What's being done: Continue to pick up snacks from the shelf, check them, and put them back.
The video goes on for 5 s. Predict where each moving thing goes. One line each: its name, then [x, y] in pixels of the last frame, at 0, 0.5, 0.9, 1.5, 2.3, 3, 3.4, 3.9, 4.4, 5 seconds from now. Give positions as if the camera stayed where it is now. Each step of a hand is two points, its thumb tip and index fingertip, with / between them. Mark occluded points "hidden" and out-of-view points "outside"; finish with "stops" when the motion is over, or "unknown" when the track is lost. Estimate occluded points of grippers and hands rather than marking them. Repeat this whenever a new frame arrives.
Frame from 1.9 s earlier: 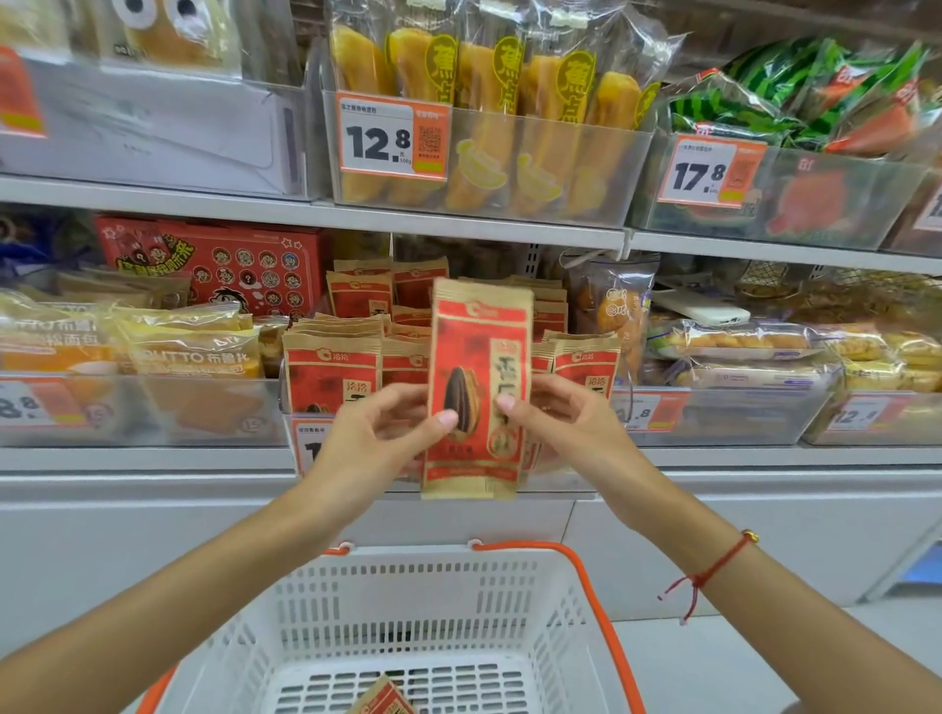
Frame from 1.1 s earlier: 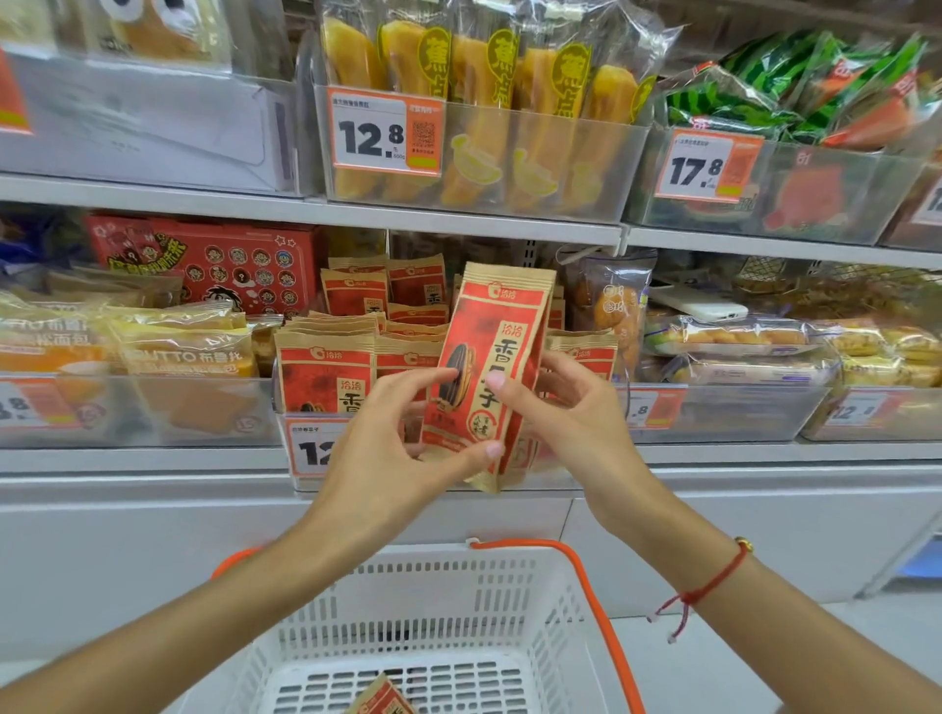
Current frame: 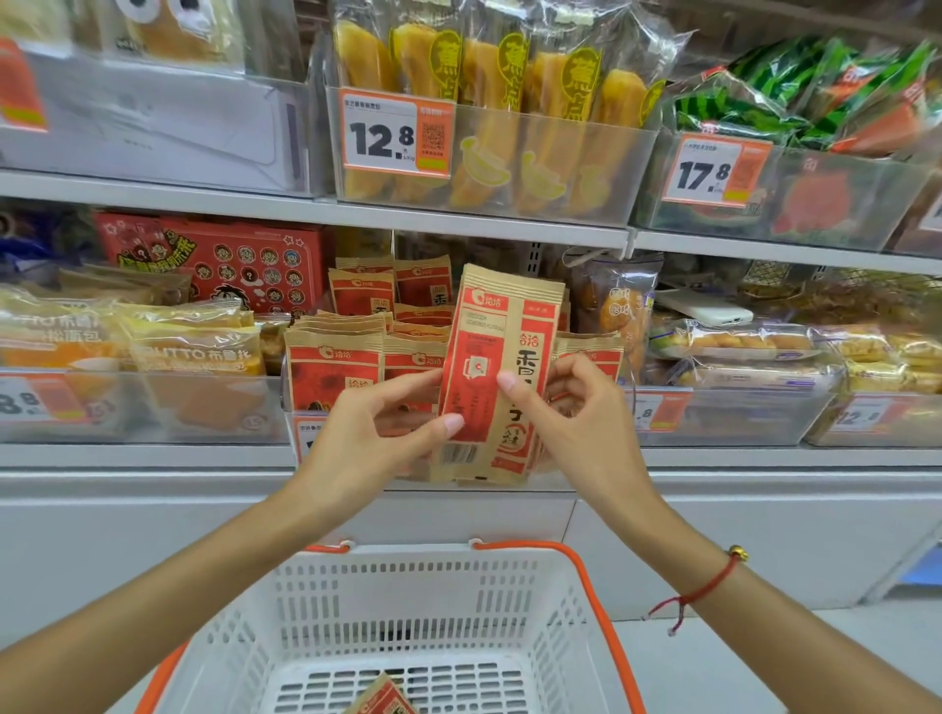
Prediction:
red and tan sunflower seed packet: [496, 377] [505, 408] [463, 368] [475, 373] [509, 282] [549, 281] [569, 335] hidden hidden hidden
red and tan sunflower seed packet: hidden hidden hidden hidden hidden hidden hidden [561, 327] [550, 344] [581, 291]
left hand: [458, 421]/[462, 359] [466, 419]/[475, 392] [427, 382]/[432, 359] [471, 399]/[455, 373] [494, 301]/[482, 284] [527, 262]/[523, 269] [553, 304]/[550, 307] [567, 322]/[560, 334] [533, 319]/[516, 292] [552, 323]/[528, 268]
right hand: [503, 369]/[529, 367] [536, 358]/[554, 338] [496, 402]/[504, 347] [462, 438]/[507, 350] [559, 311]/[534, 287] [573, 300]/[571, 286] [581, 323]/[580, 325] [592, 331]/[574, 331] [543, 330]/[543, 319] [595, 271]/[583, 264]

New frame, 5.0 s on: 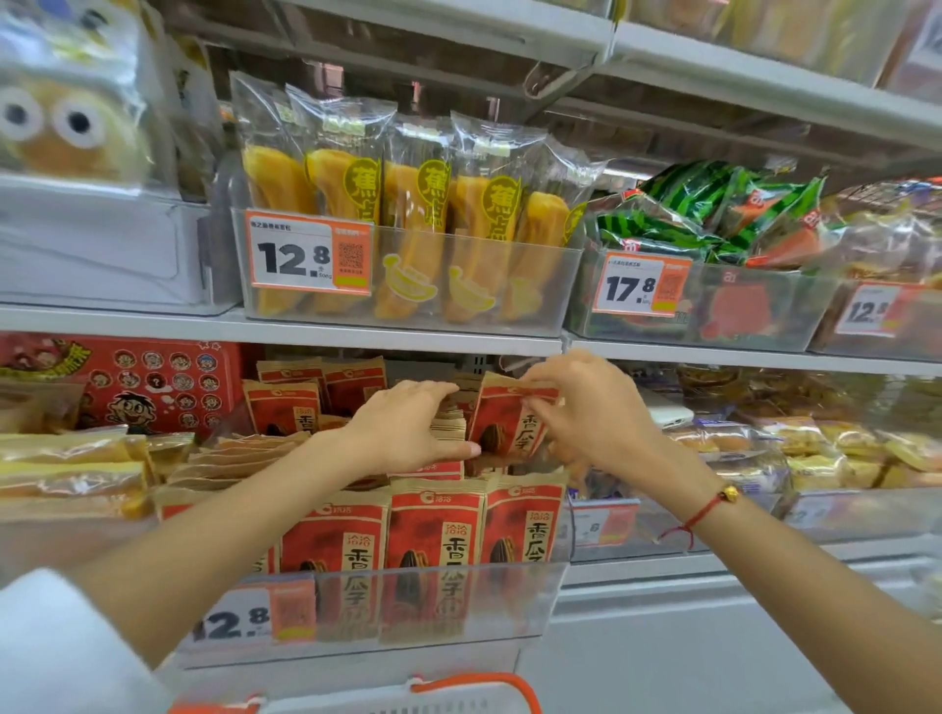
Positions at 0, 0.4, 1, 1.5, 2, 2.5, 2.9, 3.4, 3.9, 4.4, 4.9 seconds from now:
red and tan sunflower seed packet: [509, 418] [494, 395] [372, 547] [373, 570] [362, 564] [408, 621] [395, 575] [398, 587] [421, 568] [400, 573] [408, 613]
left hand: [484, 445]/[461, 377] [450, 395]/[455, 366] [333, 554]/[345, 528] [341, 606]/[362, 588] [336, 604]/[354, 579] [365, 651]/[391, 625] [355, 613]/[355, 558] [421, 690]/[363, 549] outside/[398, 605] [352, 613]/[367, 582] [364, 653]/[374, 611]
right hand: [525, 391]/[513, 382] [509, 369]/[519, 358] [388, 541]/[405, 484] [425, 540]/[411, 537] [387, 604]/[394, 550] [445, 543]/[438, 532] [419, 556]/[423, 535] [395, 589]/[378, 553] [373, 626]/[445, 518] [411, 574]/[451, 563] [439, 546]/[455, 519]

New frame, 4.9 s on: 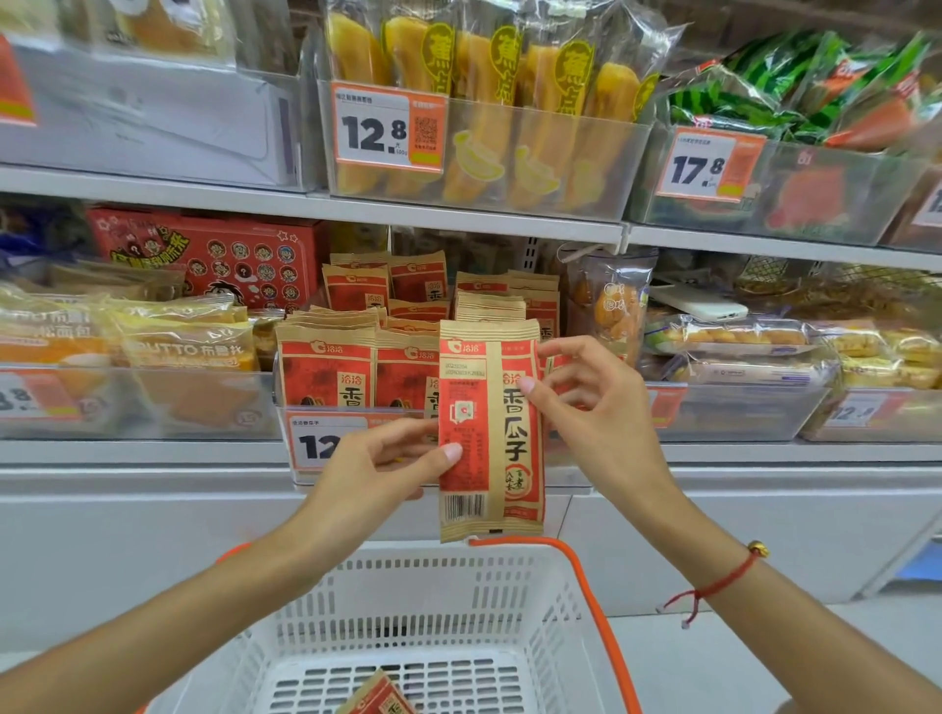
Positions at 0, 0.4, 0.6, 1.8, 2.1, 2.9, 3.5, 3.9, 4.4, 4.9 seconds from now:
red and tan sunflower seed packet: [490, 428] [479, 416] [455, 392] [472, 356] [543, 258] [555, 307] [553, 356] [558, 359] [558, 359] hidden
red and tan sunflower seed packet: hidden hidden hidden hidden hidden hidden hidden [536, 329] [541, 328] [576, 260]
left hand: [458, 450]/[463, 424] [448, 443]/[449, 413] [429, 416]/[429, 396] [449, 361]/[426, 326] [531, 259]/[505, 234] [535, 272]/[527, 276] [557, 315]/[547, 320] [514, 310]/[502, 285] [514, 338]/[503, 291] [565, 293]/[546, 236]
right hand: [517, 375]/[532, 351] [497, 399]/[514, 328] [485, 419]/[491, 341] [539, 351]/[495, 359] [586, 276]/[571, 230] [572, 299]/[567, 303] [552, 328]/[549, 330] [535, 326]/[532, 307] [550, 329]/[551, 333] [593, 225]/[579, 214]

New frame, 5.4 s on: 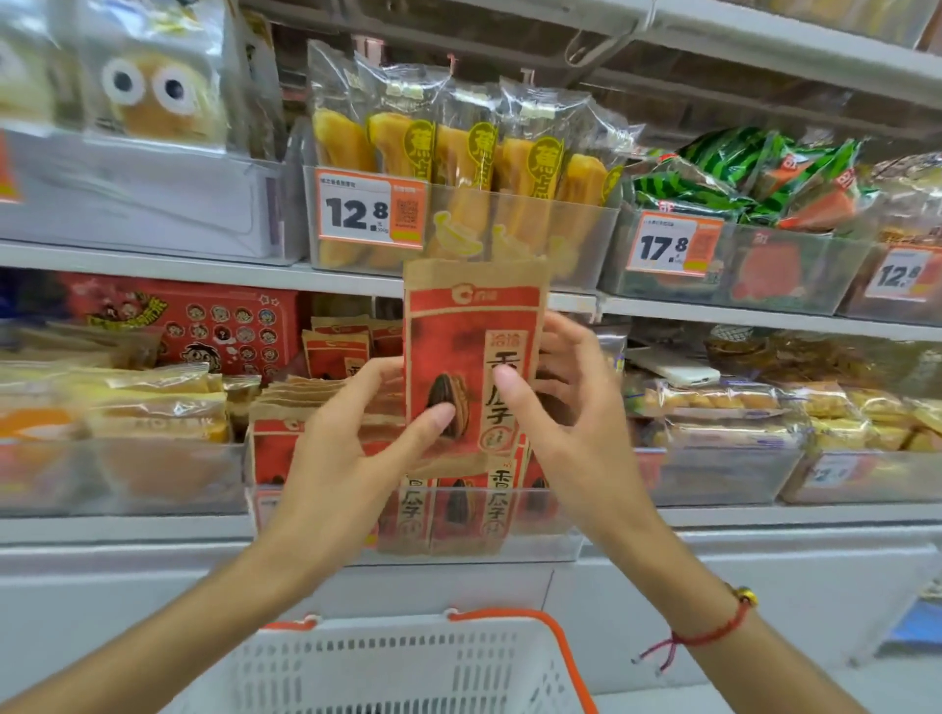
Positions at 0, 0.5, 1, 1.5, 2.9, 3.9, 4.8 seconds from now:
red and tan sunflower seed packet: [473, 368] [458, 470] [458, 476] [437, 457] [444, 433] [464, 450] [584, 309]
left hand: [456, 407]/[450, 365] [417, 509]/[425, 483] [420, 508]/[423, 488] [402, 487]/[403, 468] [431, 486]/[423, 456] [410, 473]/[427, 461] [544, 356]/[551, 310]
right hand: [496, 364]/[524, 308] [490, 439]/[483, 441] [487, 448]/[486, 443] [463, 490]/[468, 454] [471, 441]/[444, 428] [506, 433]/[504, 430] [542, 319]/[619, 277]

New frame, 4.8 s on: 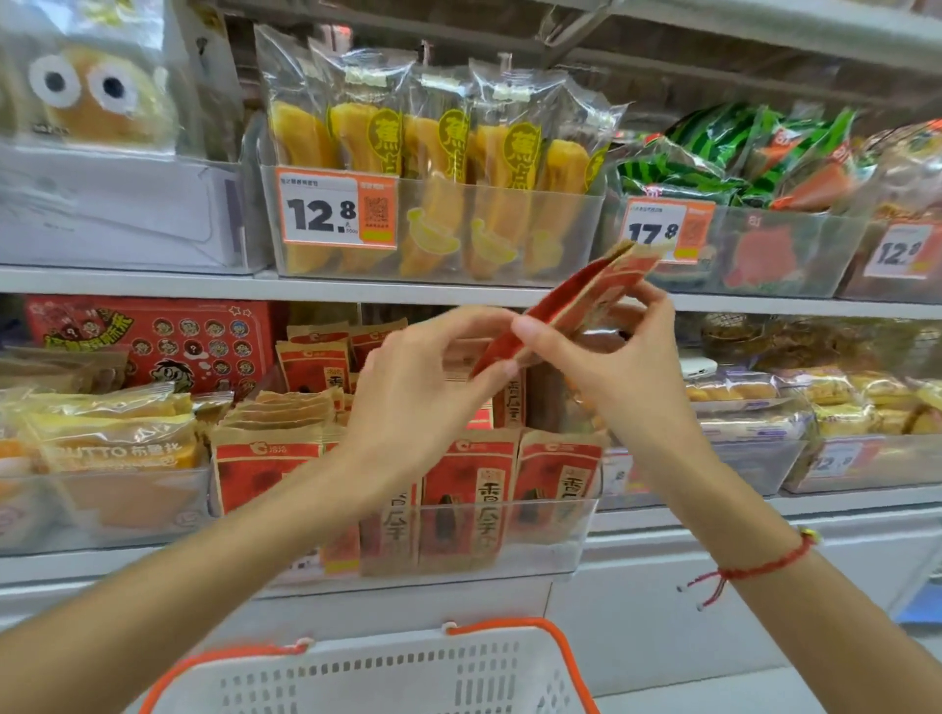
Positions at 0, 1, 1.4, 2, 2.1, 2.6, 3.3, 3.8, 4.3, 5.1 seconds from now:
red and tan sunflower seed packet: [567, 309] [526, 408] [522, 427] [522, 427] [522, 427] hidden hidden hidden hidden hidden
red and tan sunflower seed packet: hidden hidden [506, 399] [510, 407] [517, 396] [536, 312] [430, 490] [421, 487] [407, 467] [417, 475]
left hand: [525, 363]/[531, 312] [516, 390]/[515, 389] [495, 394]/[485, 348] [492, 399]/[482, 353] [494, 398]/[481, 351] [510, 320]/[515, 289] [390, 502]/[398, 467] [387, 488]/[384, 477] [377, 486]/[372, 458] [388, 504]/[413, 467]
right hand: [519, 324]/[604, 271] [548, 379]/[540, 377] [526, 403]/[508, 403] [529, 387]/[524, 388] [534, 369]/[526, 374] [586, 290]/[582, 272] [454, 458]/[446, 445] [461, 510]/[444, 482] [442, 531]/[443, 465] [411, 563]/[458, 426]

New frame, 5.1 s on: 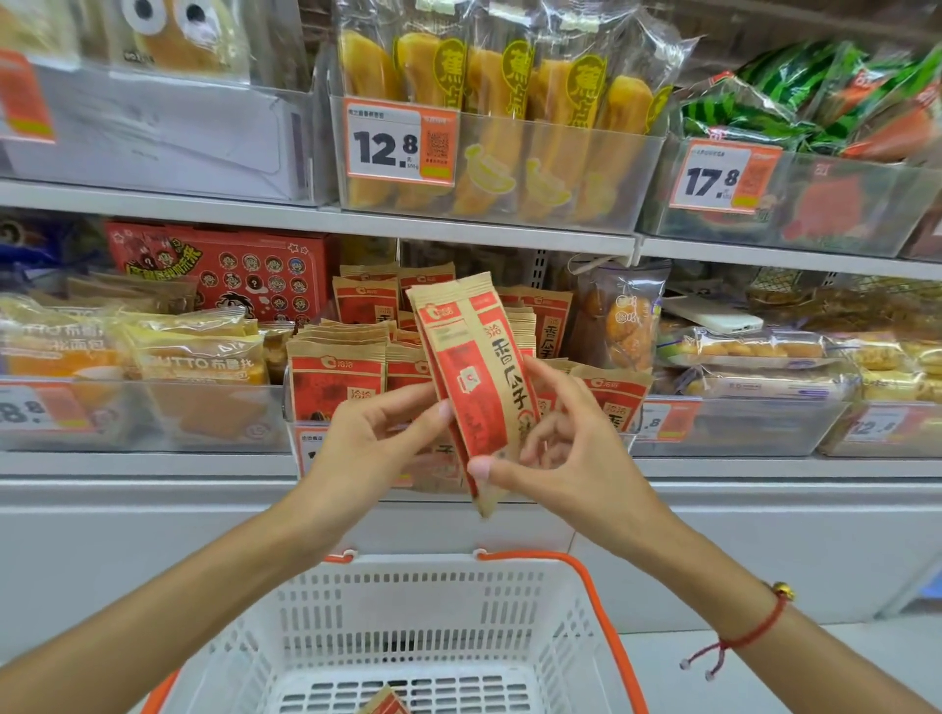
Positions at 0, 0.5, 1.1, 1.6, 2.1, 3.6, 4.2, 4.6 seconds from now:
red and tan sunflower seed packet: [477, 387] [503, 426] [467, 373] [484, 371] [503, 391] [570, 287] [570, 337] [553, 355]
left hand: [451, 409]/[471, 383] [457, 435]/[488, 411] [438, 390]/[456, 358] [467, 400]/[482, 364] [460, 377]/[460, 342] [537, 274]/[543, 275] [561, 323]/[545, 318] [560, 319]/[547, 313]
right hand: [472, 459]/[514, 348] [542, 384]/[549, 358] [516, 410]/[526, 347] [469, 455]/[505, 337] [542, 463]/[499, 399] [581, 278]/[578, 265] [592, 308]/[590, 308] [573, 346]/[563, 342]

